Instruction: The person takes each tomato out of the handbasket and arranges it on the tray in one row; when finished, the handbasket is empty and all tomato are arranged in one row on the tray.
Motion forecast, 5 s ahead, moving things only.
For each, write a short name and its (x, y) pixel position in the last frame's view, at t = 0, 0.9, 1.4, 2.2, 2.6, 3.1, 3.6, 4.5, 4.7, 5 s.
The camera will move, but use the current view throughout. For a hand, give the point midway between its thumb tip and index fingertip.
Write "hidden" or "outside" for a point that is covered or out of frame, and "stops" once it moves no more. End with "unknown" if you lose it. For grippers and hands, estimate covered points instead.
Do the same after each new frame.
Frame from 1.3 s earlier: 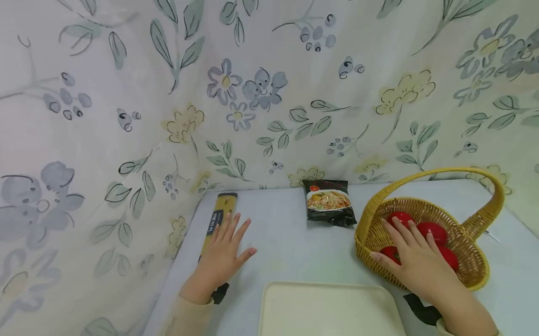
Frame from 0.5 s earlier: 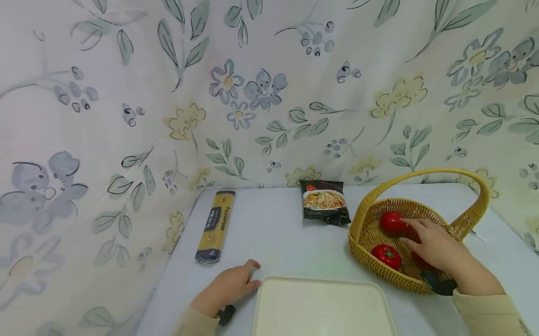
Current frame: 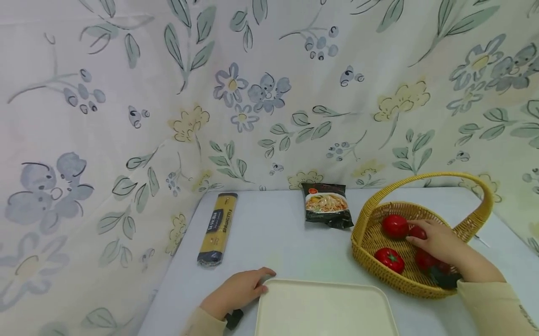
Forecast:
red tomato: (418, 233) (417, 234) (399, 236) (303, 280) (284, 286) (282, 290) (281, 294) stops
red tomato: (389, 260) (389, 260) (389, 260) (389, 260) (389, 260) (389, 260) (389, 260) (385, 253) (386, 250) (396, 236)
left hand: (271, 285) (273, 285) (270, 280) (269, 282) (270, 292) (271, 294) (269, 296) (264, 309) stops
right hand: (411, 233) (414, 236) (390, 238) (294, 283) (277, 288) (276, 294) (280, 294) (382, 254) (382, 250) (389, 235)

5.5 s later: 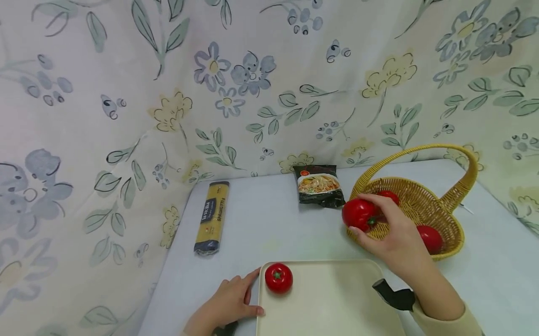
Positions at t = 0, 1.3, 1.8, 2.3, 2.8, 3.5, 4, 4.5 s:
red tomato: (360, 215) (307, 274) stops
red tomato: (427, 239) (427, 239) (420, 236) (415, 234) (413, 229) (400, 230) (351, 260) (336, 269)
right hand: (355, 217) (306, 267) (395, 213) (407, 232) (409, 226) (398, 215) (340, 259) (323, 272)

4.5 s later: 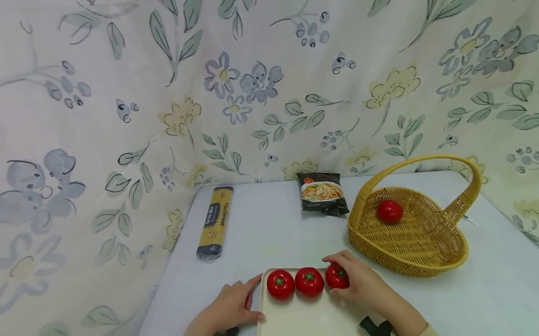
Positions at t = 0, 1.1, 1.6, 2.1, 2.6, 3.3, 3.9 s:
red tomato: (389, 212) (389, 212) (388, 212) (385, 211) (389, 217) (395, 227) (375, 272)
right hand: (326, 278) (340, 251) (386, 201) (383, 214) unknown

